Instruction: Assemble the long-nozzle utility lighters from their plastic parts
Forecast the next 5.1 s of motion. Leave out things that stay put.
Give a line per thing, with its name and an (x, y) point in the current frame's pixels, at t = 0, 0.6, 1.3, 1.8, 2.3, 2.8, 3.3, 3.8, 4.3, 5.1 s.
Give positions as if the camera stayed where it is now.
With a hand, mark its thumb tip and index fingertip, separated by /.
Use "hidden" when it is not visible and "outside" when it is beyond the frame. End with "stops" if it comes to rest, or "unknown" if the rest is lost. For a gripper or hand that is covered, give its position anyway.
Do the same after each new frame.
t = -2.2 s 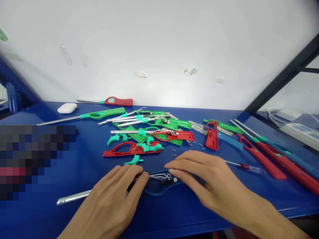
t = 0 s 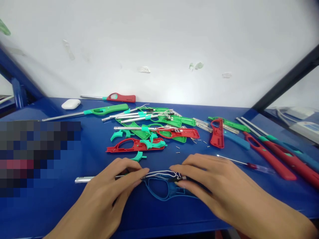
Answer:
blue lighter casing half: (172, 189) (172, 189) (172, 189) (172, 189) (172, 189) (172, 189) (172, 189) (172, 189) (172, 189) (177, 183)
metal nozzle with wires and igniter: (125, 177) (128, 175) (129, 175) (128, 177) stops
teal plastic trigger: (139, 157) (139, 157) (139, 157) (139, 157) (140, 156) (155, 177) (165, 186) (165, 179) (165, 182) (170, 184)
left hand: (139, 175)/(151, 175) (141, 170)/(143, 177) (139, 171)/(144, 178) (141, 170)/(146, 177) (134, 161)/(141, 152) (141, 181)/(148, 174) (149, 192)/(165, 186) (139, 176)/(164, 172) (142, 181)/(161, 179) (142, 180)/(165, 179)
right hand: (180, 183)/(170, 176) (181, 184)/(173, 181) (181, 180)/(177, 180) (179, 192)/(175, 190) (180, 185)/(175, 185) (180, 181)/(176, 180) (180, 181)/(177, 181) (181, 182)/(176, 180) (180, 183)/(177, 181) (178, 186)/(183, 187)

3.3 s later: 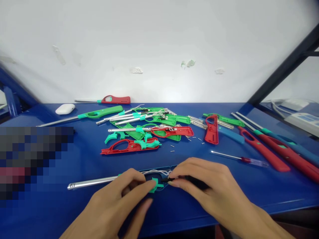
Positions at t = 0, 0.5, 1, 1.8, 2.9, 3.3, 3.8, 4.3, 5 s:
blue lighter casing half: (163, 178) (163, 178) (163, 178) (168, 182) (163, 181) (163, 181) (164, 181) (170, 182) (169, 183)
metal nozzle with wires and igniter: (120, 179) (124, 179) (123, 179) (122, 179) (128, 168) stops
teal plastic trigger: (156, 185) (156, 178) (158, 182) (162, 184) (158, 176) (159, 176) (159, 175) (160, 176) (160, 178)
left hand: (141, 193)/(158, 186) (132, 177)/(157, 172) (135, 182)/(154, 179) (135, 181)/(158, 178) (136, 173)/(155, 172) (133, 173)/(157, 173) (137, 170)/(155, 166) (138, 174)/(155, 172) (140, 174)/(155, 174)
right hand: (172, 179)/(169, 180) (173, 180)/(169, 179) (173, 181)/(169, 180) (171, 185)/(175, 186) (169, 183)/(168, 183) (174, 186)/(170, 189) (174, 185)/(173, 190) (175, 170)/(170, 176) (181, 162)/(171, 171)

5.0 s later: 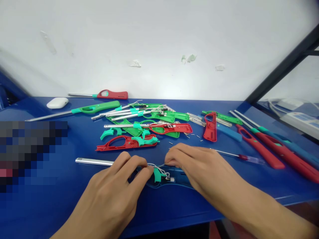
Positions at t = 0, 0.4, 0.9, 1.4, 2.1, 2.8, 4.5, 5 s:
blue lighter casing half: (167, 181) (168, 181) (158, 184) (155, 180) (156, 182) (158, 183) (171, 179) (171, 179)
metal nozzle with wires and igniter: (125, 165) (125, 165) (125, 163) (124, 160) (120, 170) (121, 173) hidden hidden
left hand: (137, 171)/(153, 171) (134, 173)/(152, 173) (136, 170)/(153, 171) (127, 166)/(137, 156) (123, 170)/(137, 177) (121, 172)/(150, 172) unknown
right hand: (180, 159)/(169, 168) (171, 167)/(165, 169) (164, 185)/(158, 182) (168, 184)/(158, 179) (171, 185)/(157, 180) (169, 188)/(157, 176) (191, 131)/(190, 127) (182, 130)/(182, 122)

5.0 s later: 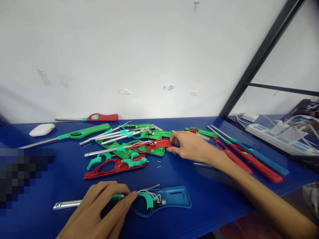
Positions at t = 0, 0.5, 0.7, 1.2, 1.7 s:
clear fuel tank: hidden (181, 128) (186, 122) (198, 116) (212, 113)
right hand: (169, 147)/(170, 140) (183, 133)/(183, 135) (188, 120)/(179, 125) (193, 119)/(199, 125) (200, 115)/(213, 120)

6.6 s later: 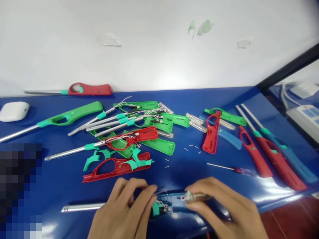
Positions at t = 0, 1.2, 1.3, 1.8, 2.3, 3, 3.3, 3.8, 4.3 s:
blue lighter casing half: (170, 202) (169, 208) stops
metal nozzle with wires and igniter: (105, 206) (108, 206) (107, 207) (108, 209) (108, 210) (110, 210) (108, 212) (115, 212) (110, 212)
clear fuel tank: (196, 197) (183, 200) (183, 200) (181, 201) (181, 202) (181, 203) (181, 203) (183, 203) (183, 206)
left hand: (149, 197)/(158, 189) (146, 205)/(166, 196) (147, 201)/(166, 197) (150, 204)/(165, 202) (149, 205)/(166, 200) (148, 205)/(166, 202) (148, 201)/(165, 202) (154, 211)/(163, 199) (154, 217)/(164, 202)
right hand: (188, 198)/(187, 192) (186, 204)/(178, 192) (185, 203)/(177, 191) (182, 202)/(175, 190) (183, 202)/(175, 191) (184, 202)/(173, 193) (185, 204)/(172, 194) (184, 203)/(173, 192) (198, 203)/(172, 191)

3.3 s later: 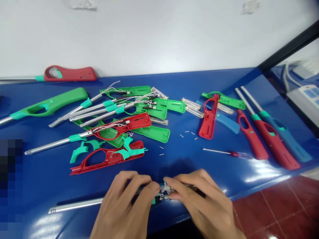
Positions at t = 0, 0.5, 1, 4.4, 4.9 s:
blue lighter casing half: (163, 197) (162, 194) (163, 195) (161, 189) (161, 189)
metal nozzle with wires and igniter: (105, 200) (113, 200) (107, 202) stops
blue lighter cover half: (225, 121) (225, 121) (225, 121) (230, 104) (201, 145)
left hand: (141, 190)/(158, 189) (148, 199)/(156, 187) (147, 204)/(157, 189) unknown
right hand: (180, 189)/(166, 181) (178, 189)/(166, 179) (192, 189)/(166, 178) (241, 113)/(244, 111) unknown

